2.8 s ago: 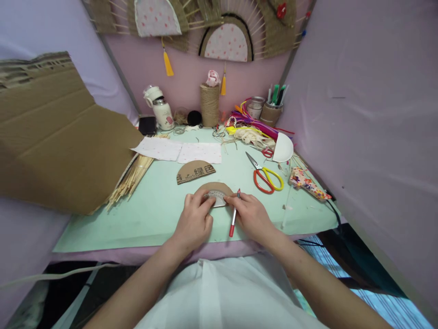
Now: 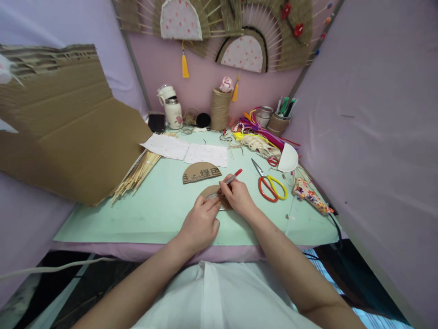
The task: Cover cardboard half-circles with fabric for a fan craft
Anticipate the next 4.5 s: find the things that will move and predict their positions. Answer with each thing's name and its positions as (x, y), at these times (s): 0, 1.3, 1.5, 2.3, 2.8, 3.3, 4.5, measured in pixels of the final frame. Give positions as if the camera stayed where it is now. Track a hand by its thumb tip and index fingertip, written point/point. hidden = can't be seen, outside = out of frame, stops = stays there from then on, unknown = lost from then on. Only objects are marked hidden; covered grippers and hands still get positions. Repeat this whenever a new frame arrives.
red pen: (231, 179) (238, 222) (237, 222) (238, 222) (239, 235) (234, 233) (235, 232)
left hand: (213, 216)/(224, 203) (212, 216)/(224, 204) (211, 213)/(223, 203) (216, 204)/(223, 207) stops
right hand: (221, 181)/(222, 188) (234, 212)/(226, 205) (233, 213)/(226, 206) (234, 213)/(227, 206) (229, 225)/(224, 225) (227, 223)/(221, 221) (227, 223)/(221, 221)

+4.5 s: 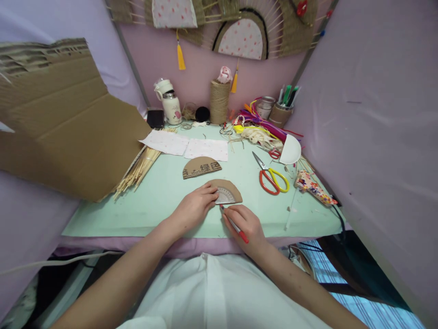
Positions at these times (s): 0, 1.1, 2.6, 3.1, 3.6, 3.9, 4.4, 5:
red pen: (235, 225) (237, 226) (240, 211) stops
clear plastic protractor: (222, 196) (215, 189) (212, 193) stops
left hand: (216, 200)/(221, 196) (210, 196)/(214, 195) (211, 199)/(214, 189) stops
right hand: (227, 216)/(221, 214) (229, 217)/(224, 216) (233, 209)/(227, 202) stops

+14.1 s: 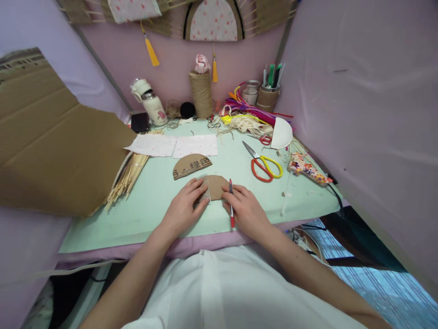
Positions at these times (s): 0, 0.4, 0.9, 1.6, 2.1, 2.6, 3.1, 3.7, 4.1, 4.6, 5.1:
red pen: (231, 204) (231, 204) (231, 204) (224, 173) (221, 175) (220, 176) (220, 177) (223, 194) (225, 204) (238, 204) (233, 199)
right hand: (226, 202)/(220, 197) (226, 202)/(219, 198) (226, 202)/(220, 197) (217, 171)/(214, 173) (212, 173)/(213, 178) (211, 175)/(212, 178) (211, 176)/(212, 181) (213, 192)/(213, 196) (215, 201)/(214, 205) (223, 202)/(222, 206) (225, 198)/(219, 190)

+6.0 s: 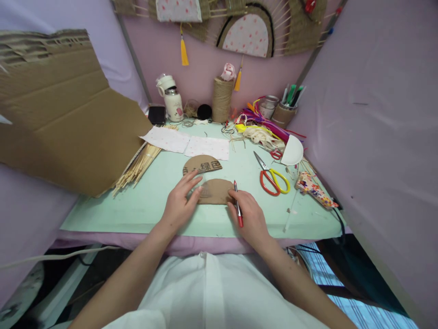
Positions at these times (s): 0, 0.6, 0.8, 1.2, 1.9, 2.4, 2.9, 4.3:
red pen: (238, 205) (238, 205) (238, 205) (240, 205) (227, 166) (230, 164) (261, 164) (230, 184)
clear plastic protractor: (203, 189) (203, 191) (202, 190) (206, 188) (209, 187) (211, 188) (244, 161) (211, 190)
left hand: (201, 188)/(204, 179) (208, 195)/(200, 171) (207, 193)/(201, 172) (201, 190)/(203, 174) (212, 204)/(203, 173) (211, 201)/(204, 172) (208, 198)/(200, 171) (209, 198)/(199, 173)
right hand: (231, 204)/(227, 194) (231, 204)/(228, 194) (232, 203)/(228, 194) (233, 204)/(229, 193) (215, 171)/(220, 167) (211, 174)/(222, 166) (255, 154)/(264, 156) (220, 193)/(219, 189)

